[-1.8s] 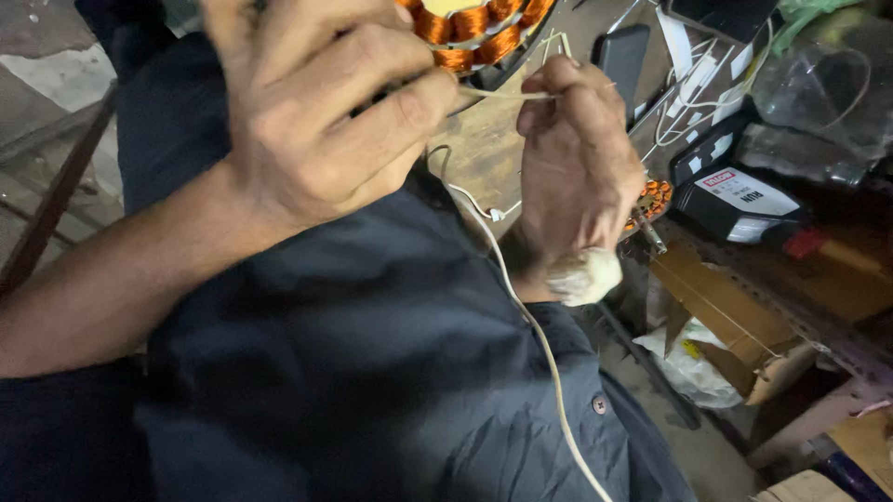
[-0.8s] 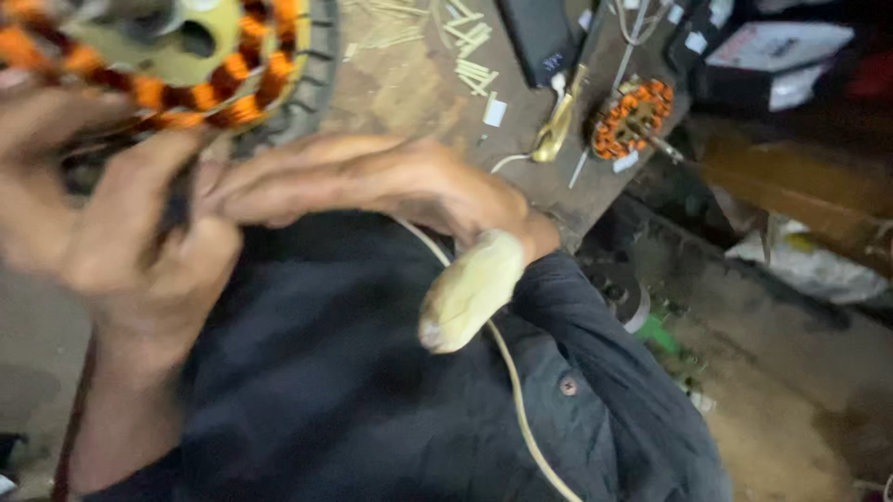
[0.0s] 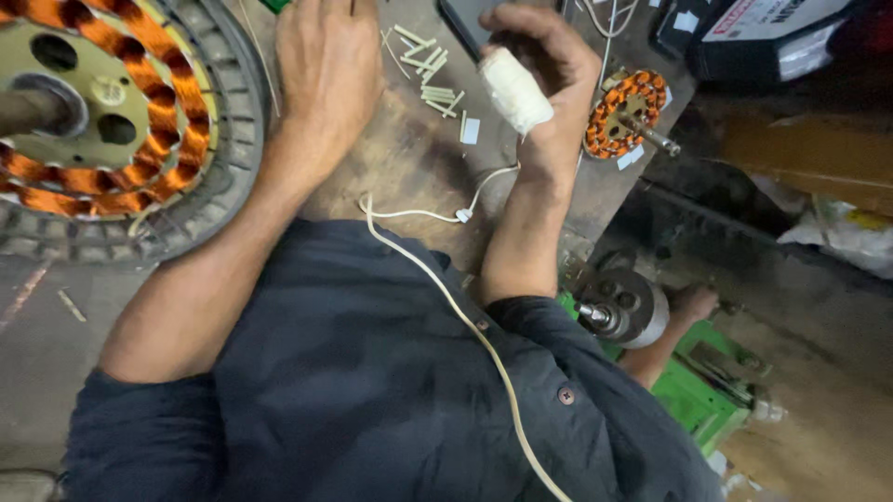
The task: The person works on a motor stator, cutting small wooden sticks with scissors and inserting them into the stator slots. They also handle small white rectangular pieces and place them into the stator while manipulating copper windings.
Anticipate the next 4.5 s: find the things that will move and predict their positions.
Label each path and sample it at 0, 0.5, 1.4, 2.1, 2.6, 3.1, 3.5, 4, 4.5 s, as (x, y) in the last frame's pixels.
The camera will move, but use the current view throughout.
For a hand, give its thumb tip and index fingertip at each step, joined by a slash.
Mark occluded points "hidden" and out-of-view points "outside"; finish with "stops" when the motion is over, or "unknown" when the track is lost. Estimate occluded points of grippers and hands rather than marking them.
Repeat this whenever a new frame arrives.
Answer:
left hand: (362, 38)/(361, 15) (359, 196)/(374, 156) (179, 334)/(145, 346) (74, 296)/(41, 308) (7, 315)/outside (102, 302)/(61, 299) outside outside outside
right hand: (488, 60)/(502, 22) (431, 60)/(435, 14) (199, 325)/(102, 235) (223, 318)/(139, 191) (187, 306)/(135, 196) (210, 294)/(146, 222) (185, 265)/(134, 238) (239, 401)/(140, 293) (235, 407)/(131, 304)

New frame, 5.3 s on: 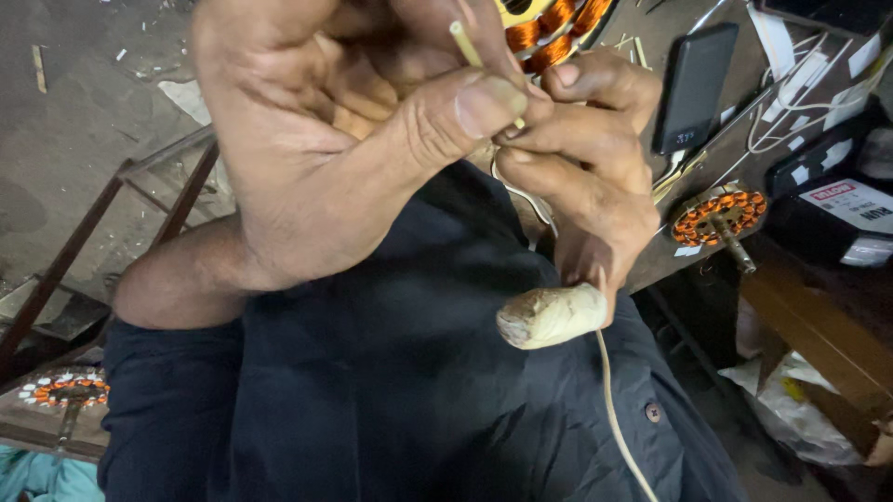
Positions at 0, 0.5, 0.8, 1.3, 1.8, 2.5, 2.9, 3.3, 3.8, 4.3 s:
short cream stick: (487, 75) (503, 80) (504, 84) (518, 91) (504, 94) (478, 88) (480, 113) (502, 129) (494, 126) (497, 113)
left hand: (451, 103)/(444, 6) (415, 132)/outside (514, 184)/outside (517, 62)/(525, 98) (701, 191)/(718, 36) (480, 124)/(446, 82) (511, 126)/(461, 98) (542, 147)/(484, 115) (527, 130)/(469, 107) (507, 120)/(495, 89)
right hand: (538, 332)/(504, 168) (537, 326)/(499, 171) (530, 327)/(501, 174) (524, 327)/(504, 182) (515, 326)/(503, 181) (480, 283)/(491, 141) (462, 281)/(484, 145) (457, 263)/(477, 138) (452, 239)/(481, 127) (448, 215)/(482, 115)

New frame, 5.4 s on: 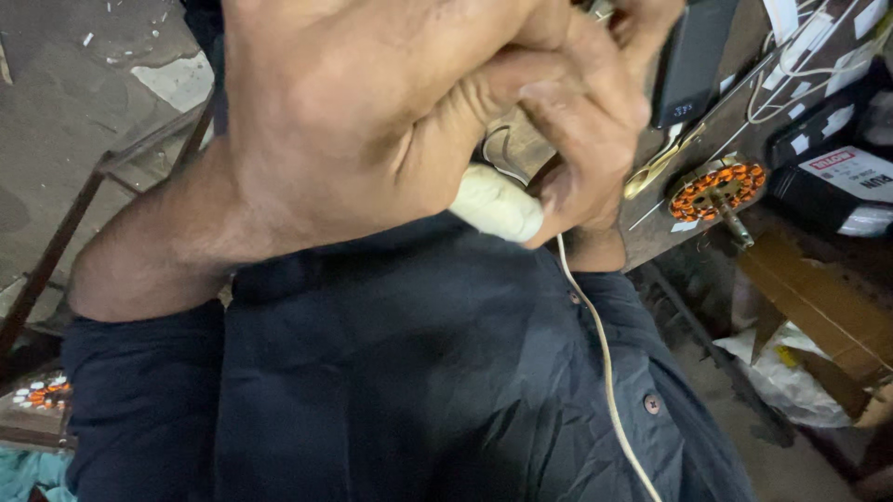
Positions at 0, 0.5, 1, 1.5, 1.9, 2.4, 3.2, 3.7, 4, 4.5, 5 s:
left hand: (502, 74)/(545, 44) (485, 102)/(520, 44) unknown
right hand: (466, 176)/(520, 83) (462, 178)/(509, 89) (590, 276)/(556, 152) (610, 101)/outside (660, 94)/(703, 29) (635, 48)/(665, 2) (734, 32)/(777, 26) (741, 67)/(773, 62) (743, 68)/(775, 61) (740, 68)/(777, 53) (748, 58)/(794, 38)

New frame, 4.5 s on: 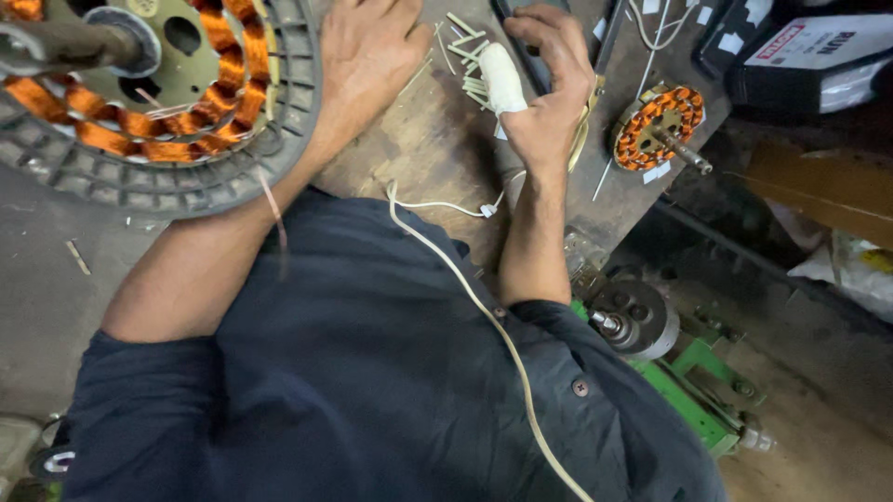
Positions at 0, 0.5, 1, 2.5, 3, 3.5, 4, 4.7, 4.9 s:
long thin cream stick: hidden hidden hidden outside outside (9, 286) (33, 286) (21, 279) (20, 279)
left hand: (405, 50)/(405, 43) (416, 34)/(412, 22) (399, 89)/(407, 59) outside outside outside (16, 287)/outside outside outside
right hand: (487, 55)/(512, 24) (458, 57)/(484, 20) (331, 240)/(297, 155) (212, 344)/(109, 260) (216, 349)/(116, 278) (210, 339)/(125, 271) stops

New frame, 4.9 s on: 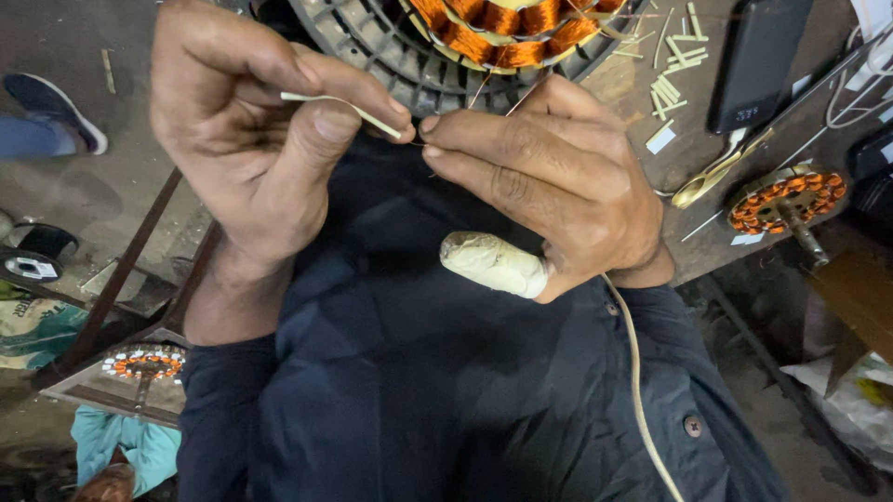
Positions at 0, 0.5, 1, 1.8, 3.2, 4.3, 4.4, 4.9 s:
long thin cream stick: (343, 106) (349, 111) (353, 117) (402, 126) (461, 121) hidden hidden (528, 101)
left hand: (332, 104)/(293, 76) (338, 110)/(294, 75) (357, 117)/(300, 82) (423, 137)/(352, 125) (465, 151)/(435, 131) (549, 183)/(551, 150) (539, 175)/(541, 145) (509, 128)/(526, 121)
right hand: (443, 252)/(437, 152) (443, 252)/(436, 151) (444, 251)/(435, 149) (431, 229)/(442, 124) (464, 208)/(491, 98) (474, 183)/(494, 93) (490, 180)/(502, 85) (502, 175)/(516, 66)

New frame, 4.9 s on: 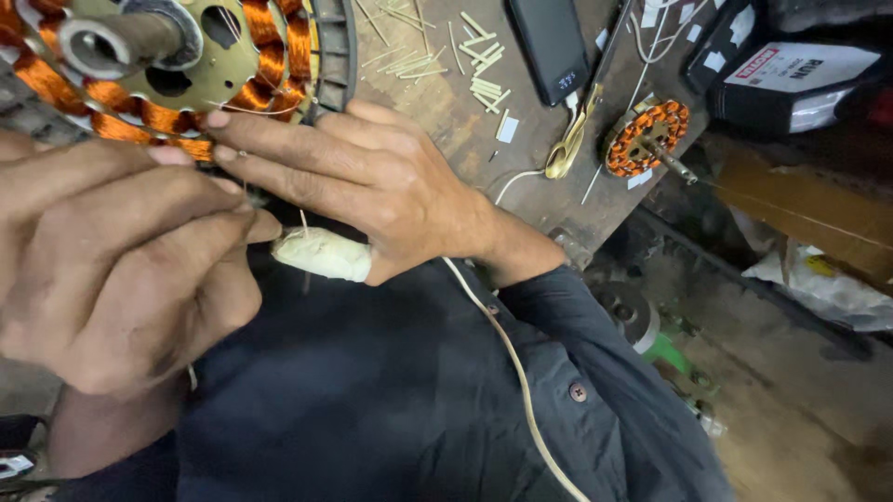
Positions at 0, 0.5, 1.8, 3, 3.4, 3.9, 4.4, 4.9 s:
large copper-wound stator with shaft: (160, 49) (160, 49) (160, 49) (160, 49) outside (89, 12) (10, 64) (10, 64)
gray ribbed plastic spool: (156, 63) (156, 63) (156, 63) (156, 63) outside (50, 21) outside outside
long thin cream stick: hidden hidden hidden hidden (303, 249) (104, 269) (104, 248) (74, 245)
left hand: (245, 214)/(247, 207) (245, 243)/(169, 222) (440, 189)/(457, 177) (472, 136)/(501, 109) (291, 257)/(292, 237) (113, 261)/(88, 269) (123, 232)/(87, 244) (106, 236)/(59, 243)
right hand: (296, 240)/(243, 156) (269, 293)/(225, 222) (574, 135)/(591, 116) (558, 136)/(577, 116) (343, 106)/outside (360, 199)/(338, 43) (285, 242)/(250, 157) (291, 309)/(241, 211)

